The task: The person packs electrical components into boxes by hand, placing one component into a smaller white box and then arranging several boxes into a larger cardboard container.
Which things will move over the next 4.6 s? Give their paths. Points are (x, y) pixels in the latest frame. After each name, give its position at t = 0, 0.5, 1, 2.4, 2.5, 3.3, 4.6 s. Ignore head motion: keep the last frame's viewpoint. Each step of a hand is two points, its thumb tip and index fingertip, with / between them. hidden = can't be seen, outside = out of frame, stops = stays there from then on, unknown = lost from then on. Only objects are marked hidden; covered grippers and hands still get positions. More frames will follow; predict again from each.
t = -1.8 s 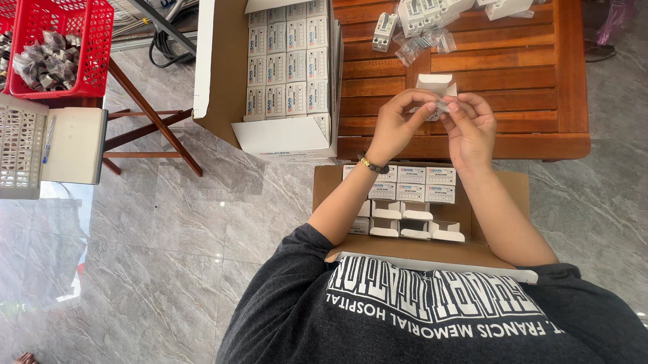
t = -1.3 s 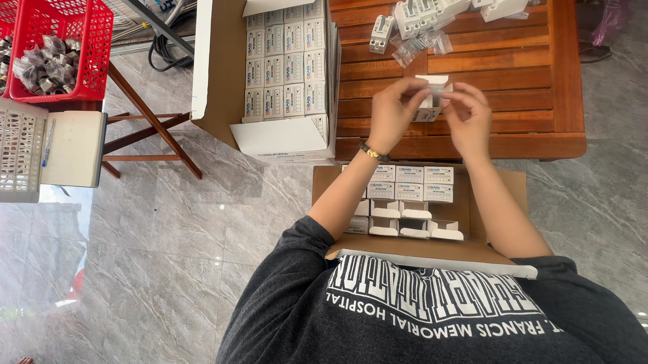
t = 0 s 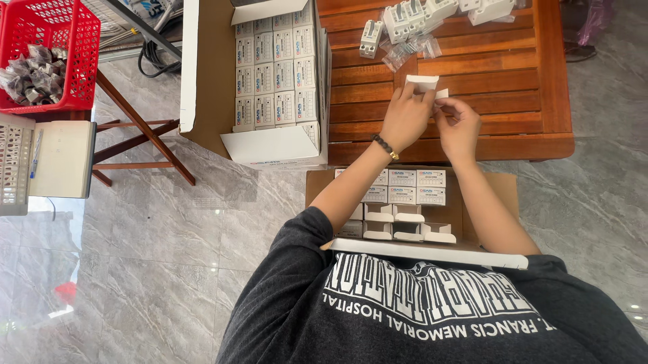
small white product box: (422, 101) (416, 101) (417, 102) (417, 107) (417, 107) (418, 107) (434, 209)
left hand: (433, 109)/(429, 101) (393, 80)/(391, 69) (411, 93)/(407, 75) (408, 112)/(417, 99) (410, 112)/(418, 100) (412, 115)/(416, 106) (426, 220)/(440, 197)
right hand: (436, 107)/(436, 100) (449, 98)/(449, 92) (432, 96)/(437, 84) (429, 106)/(427, 97) (429, 105)/(426, 98) (428, 109)/(440, 82) (446, 215)/(451, 203)

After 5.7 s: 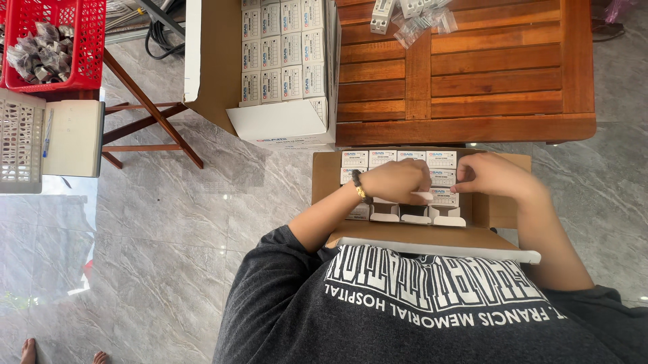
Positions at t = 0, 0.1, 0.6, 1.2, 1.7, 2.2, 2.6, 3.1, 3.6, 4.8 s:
small white product box: (417, 196) (422, 186) (439, 79) (422, 60) stops
white circuit breaker: (382, 14) (382, 14) (382, 14) (382, 14) (382, 14) (382, 14) (382, 14) (379, 23) (374, 43) (455, 86)
left hand: (423, 203)/(419, 193) (429, 195)/(423, 188) (440, 99)/(436, 95) (424, 109)/(428, 99) (408, 56)/(409, 39) (402, 46)/(393, 27) (401, 44)/(393, 31) (404, 54)/(393, 39) (387, 58)/(386, 44) (469, 106)/(438, 46)
right hand: (452, 192)/(463, 182) (453, 187)/(461, 177) (461, 100)/(458, 85) (429, 97)/(428, 85) (435, 98)/(435, 80) (446, 100)/(441, 79) (451, 101)/(444, 80) (448, 100)/(441, 81) (448, 94)/(444, 78) (436, 99)/(458, 70)

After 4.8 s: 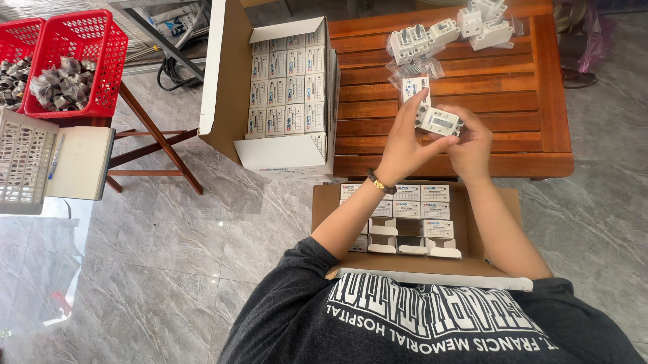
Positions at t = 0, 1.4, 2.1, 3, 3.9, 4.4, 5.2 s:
white circuit breaker: (439, 121) (448, 128) (441, 128) (435, 125) (422, 126) (429, 130) (440, 124)
left hand: (455, 139)/(426, 87) (431, 143)/(439, 111) (435, 146)/(427, 104) (429, 141)/(409, 102) (426, 140)/(398, 99) (425, 146)/(419, 107) (431, 144)/(415, 108)
right hand: (426, 132)/(445, 107) (436, 123)/(452, 117) (465, 122)/(449, 109) (427, 137)/(449, 104) (431, 133)/(443, 110) (422, 135)/(436, 117) (460, 122)/(455, 115)

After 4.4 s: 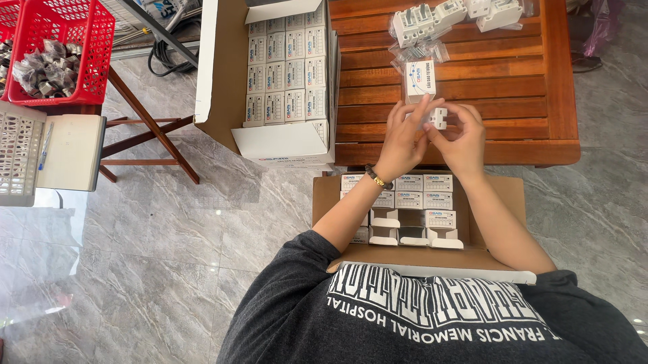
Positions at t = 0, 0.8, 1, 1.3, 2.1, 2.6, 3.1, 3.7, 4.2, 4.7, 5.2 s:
small white product box: (420, 81) (420, 81) (420, 81) (420, 81) (420, 81) (421, 80) (433, 107) (441, 117) (424, 123) stops
white circuit breaker: (435, 118) (446, 111) (445, 112) (443, 114) (429, 106) (420, 102) (411, 100) (431, 101) (419, 106) (417, 109) hidden
left hand: (429, 134)/(424, 93) (436, 133)/(419, 95) (439, 133)/(426, 100) (436, 133)/(427, 104) (431, 125)/(418, 101) (423, 118)/(408, 96) (411, 108)/(400, 88) (437, 108)/(421, 88) (428, 117)/(414, 88) (420, 121)/(425, 100) (417, 128)/(425, 114)
right hand: (426, 123)/(441, 104) (466, 110)/(461, 102) (466, 111)/(458, 106) (464, 112)/(450, 109) (450, 110)/(435, 113) (423, 124)/(425, 109) (453, 106)/(450, 98) (420, 122)/(437, 111) (416, 135)/(441, 107) (415, 138)/(440, 107) (412, 140)/(435, 111)

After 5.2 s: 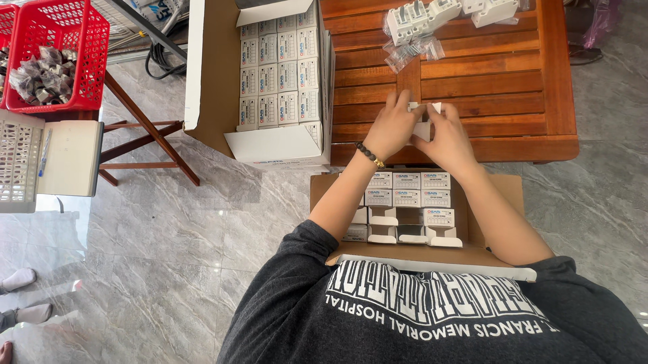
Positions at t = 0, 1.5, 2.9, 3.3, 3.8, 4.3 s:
small white product box: (422, 121) (407, 117) (411, 126) stops
small clear bag of screws: hidden (401, 61) (427, 91) (433, 97) (432, 100) (429, 112)
left hand: (412, 125)/(420, 110) (386, 97)/(398, 89) (413, 104)/(405, 87) (422, 109)/(422, 94) (428, 114)/(429, 96) (424, 111)/(427, 111)
right hand: (406, 138)/(430, 107) (399, 90)/(394, 70) (427, 107)/(440, 80) (430, 108)/(454, 74) (431, 107)/(461, 70) (430, 113)/(441, 84)

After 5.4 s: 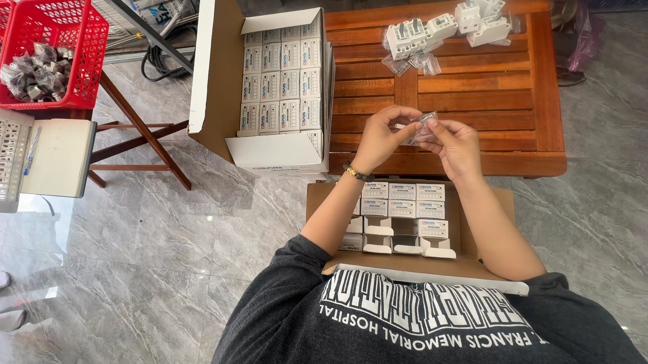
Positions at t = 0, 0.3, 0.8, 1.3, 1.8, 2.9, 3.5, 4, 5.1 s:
small clear bag of screws: (425, 124) (425, 126) (426, 120) (421, 109) (427, 124) hidden hidden hidden hidden
left hand: (421, 124)/(420, 113) (416, 124)/(422, 117) (416, 122)/(419, 106) (412, 105)/(420, 101) (422, 120)/(430, 115) (389, 107)/(399, 94) (393, 138)/(400, 130) (408, 120)/(404, 109) (404, 117)/(405, 110)
right hand: (432, 119)/(429, 123) (436, 117)/(428, 126) (432, 119)/(428, 118) (428, 125)/(427, 126) (422, 137)/(432, 121) (449, 120)/(448, 109) (433, 144)/(424, 127) (422, 119)/(427, 112) (421, 120)/(422, 115)

